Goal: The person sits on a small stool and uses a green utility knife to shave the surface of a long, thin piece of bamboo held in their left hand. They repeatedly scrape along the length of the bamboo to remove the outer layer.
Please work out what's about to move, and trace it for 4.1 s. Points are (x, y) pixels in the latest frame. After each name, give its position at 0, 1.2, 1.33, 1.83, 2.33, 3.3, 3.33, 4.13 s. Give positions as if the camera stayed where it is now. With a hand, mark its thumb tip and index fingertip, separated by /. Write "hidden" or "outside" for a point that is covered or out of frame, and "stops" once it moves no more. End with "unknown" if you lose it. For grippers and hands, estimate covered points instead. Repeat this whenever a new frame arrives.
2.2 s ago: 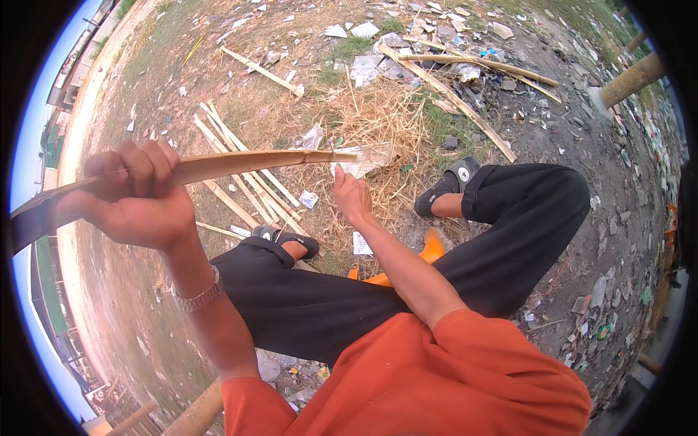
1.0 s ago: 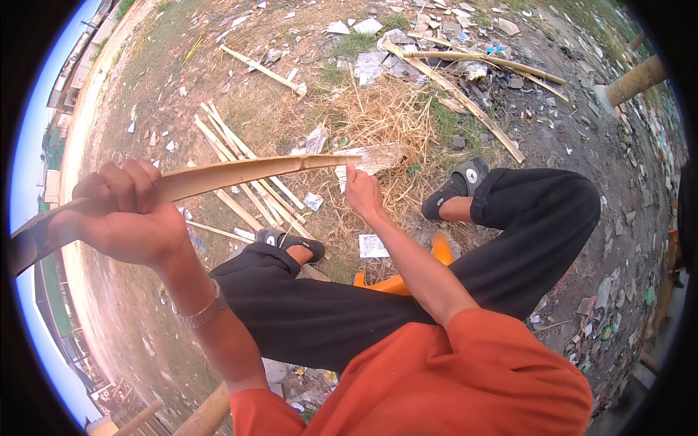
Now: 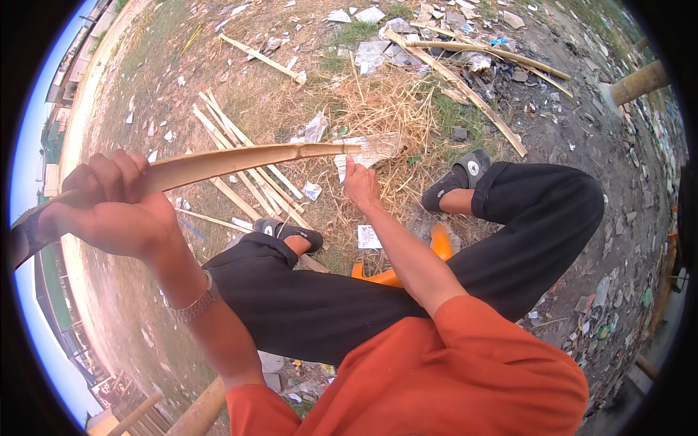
long bamboo strip: (207, 166) (216, 163) (223, 161) (232, 160) (227, 166) (217, 178) (217, 179) (224, 175)
green utility knife: (346, 152) (355, 155) (356, 153) (364, 152) (369, 159) (335, 159) stops
left hand: (39, 230)/(95, 184) (34, 219)/(97, 200) (36, 213)/(94, 201) (32, 218)/(98, 198) (57, 206)/(90, 222) (57, 268)/(109, 241) (58, 267)/(109, 239) (62, 277)/(108, 228)
right hand: (346, 158)/(351, 175) (359, 158)/(361, 177) (360, 157)/(365, 175) (368, 157)/(375, 171) (370, 160)/(375, 175) (336, 166)/(338, 203) (338, 168)/(339, 204) (338, 165)/(338, 199)

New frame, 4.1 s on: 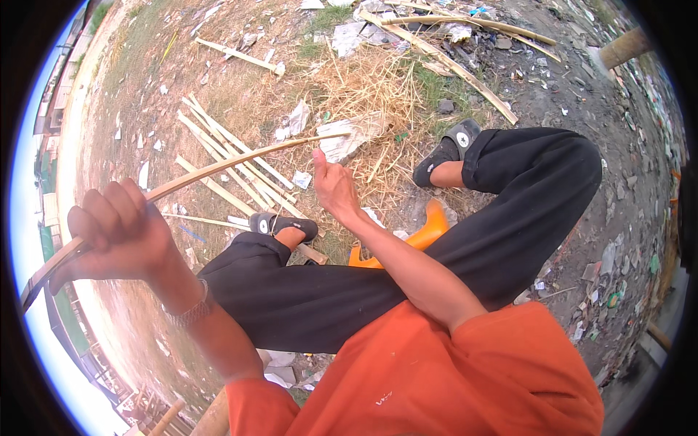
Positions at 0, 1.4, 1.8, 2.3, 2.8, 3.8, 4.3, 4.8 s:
long bamboo strip: (199, 174) (187, 182) (183, 169) (185, 172) (190, 167) (154, 183) (143, 194) (144, 194)
green utility knife: (316, 147) (344, 146) (328, 137) (329, 136) (350, 143) (303, 138) (301, 133) (307, 134)
left hand: (63, 295)/(98, 242) (51, 298)/(100, 235) (48, 286)/(95, 223) (50, 284)/(95, 217) (46, 278)/(96, 222) (49, 247)/(95, 195) (50, 243)/(97, 196) (47, 237)/(93, 194)
right hand: (318, 150)/(324, 184) (344, 147)/(352, 176) (327, 144)/(334, 169) (328, 139)/(337, 162) (352, 148)/(356, 170) (312, 143)/(323, 173) (310, 139)/(321, 162) (311, 132)/(321, 156)

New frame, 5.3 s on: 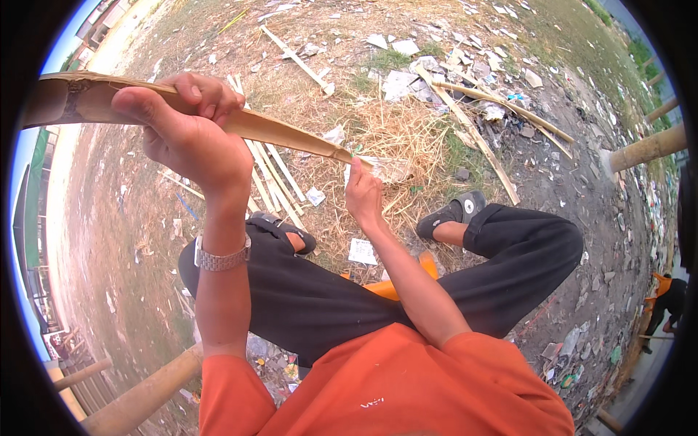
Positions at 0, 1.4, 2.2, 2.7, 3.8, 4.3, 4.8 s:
long bamboo strip: (253, 125) (260, 120) (277, 123) (271, 124) (285, 131) (274, 133) (270, 135)
green utility knife: (353, 155) (361, 160) (373, 178) (365, 167) (358, 168) (364, 167) (377, 174)
left hand: (112, 104)/(189, 104) (107, 99)/(186, 96) (102, 110)/(179, 107) (91, 121)/(164, 113) (93, 105)/(172, 104) (94, 116)/(167, 101) (95, 121)/(166, 108)
right hand: (359, 164)/(354, 188) (368, 165)/(363, 187) (374, 177)/(367, 197) (367, 176)/(358, 196) (363, 172)/(358, 191) (368, 170)/(366, 189) (380, 173)/(380, 190)

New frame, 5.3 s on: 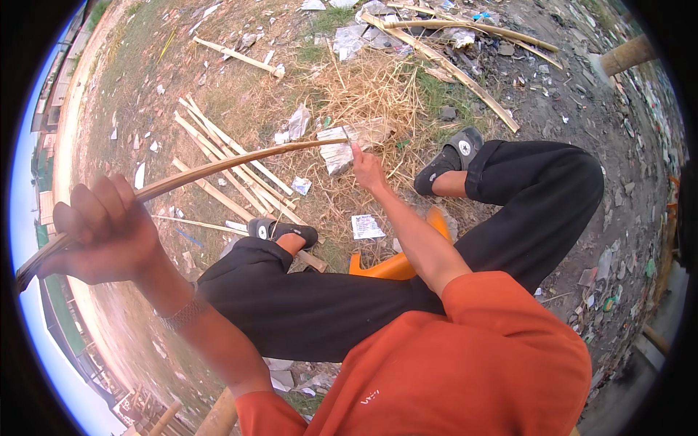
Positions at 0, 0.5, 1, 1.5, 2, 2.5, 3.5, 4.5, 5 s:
long bamboo strip: (196, 173) (204, 166) (200, 172) (198, 176) (195, 171) (186, 189) (180, 186) (186, 176) (182, 176)
green utility knife: (349, 140) (341, 140) (341, 143) (343, 142) (358, 149) (362, 148) (322, 149) (323, 143) (334, 152)
left hand: (44, 275)/(85, 241) (43, 285)/(83, 240) (43, 278)/(85, 229) (45, 279)/(89, 245) (41, 266)/(86, 227) (52, 282)/(97, 237) (49, 263)/(93, 240) (46, 263)/(89, 223) (44, 264)/(90, 220)
right hand: (355, 145)/(358, 168) (346, 149)/(346, 174) (345, 149)/(348, 170) (352, 151)/(353, 170) (359, 153)/(358, 173) (366, 152)/(375, 166) (331, 152)/(334, 176) (322, 147)/(324, 172) (332, 157)/(338, 179)

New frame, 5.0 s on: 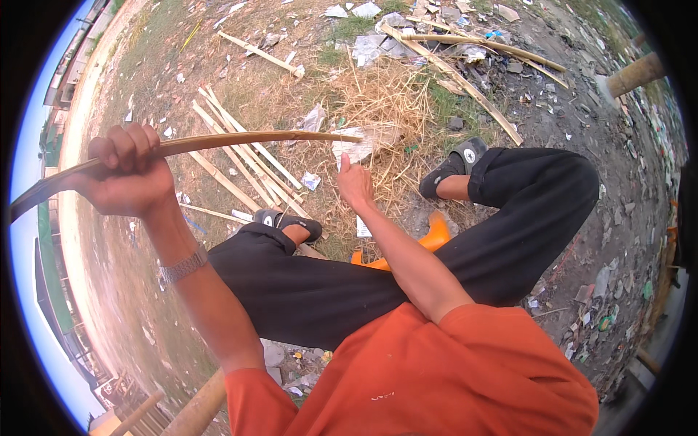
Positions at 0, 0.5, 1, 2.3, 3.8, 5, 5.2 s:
green utility knife: (344, 150) (349, 145) (355, 147) (360, 152) (317, 144) (335, 135) (335, 144)
left hand: (57, 196)/(113, 166) (56, 197)/(112, 165) (61, 195)/(107, 181) (56, 193)/(108, 169) (70, 168)/(112, 154) (76, 156)/(104, 150) (75, 158)/(114, 144)
right hand: (342, 155)/(345, 178) (347, 149)/(348, 173) (354, 149)/(356, 170) (362, 157)/(361, 175) (324, 146)/(334, 159) (339, 145)/(343, 161) (339, 150)/(345, 166)

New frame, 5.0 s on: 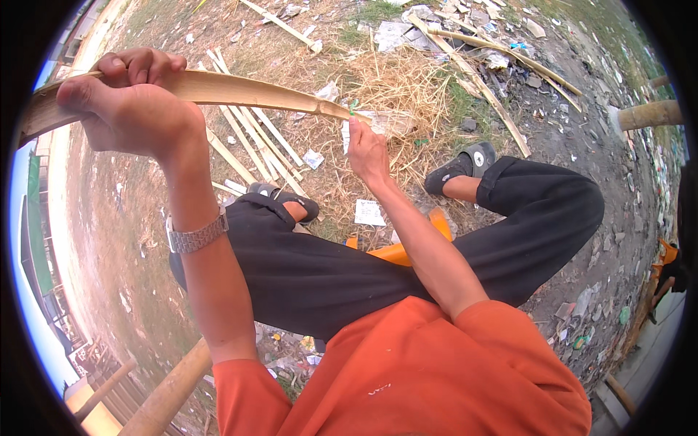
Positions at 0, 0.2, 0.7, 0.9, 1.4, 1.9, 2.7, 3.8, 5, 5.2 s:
long bamboo strip: (218, 88) (224, 92) (230, 93) (235, 88) (238, 85) (241, 89) (253, 94) (233, 105) (236, 109) (243, 107)
green utility knife: (352, 113) (351, 123) (351, 122) (377, 149) (358, 123) (364, 124) (363, 129) (365, 121) (343, 125) (350, 129)
left hand: (67, 91)/(102, 85) (66, 92)/(116, 79) (70, 90)/(114, 80) (75, 83)/(117, 78) (61, 94)/(119, 68) (54, 101)/(114, 73) unknown
right hand: (356, 125)/(356, 142) (355, 130)/(357, 148) (356, 126)/(361, 144) (373, 143)/(380, 156) (364, 127)/(362, 147) (368, 129)/(365, 147) (369, 132)/(372, 149) (371, 124)/(367, 152) (350, 134)/(344, 159) (354, 135)/(350, 158)

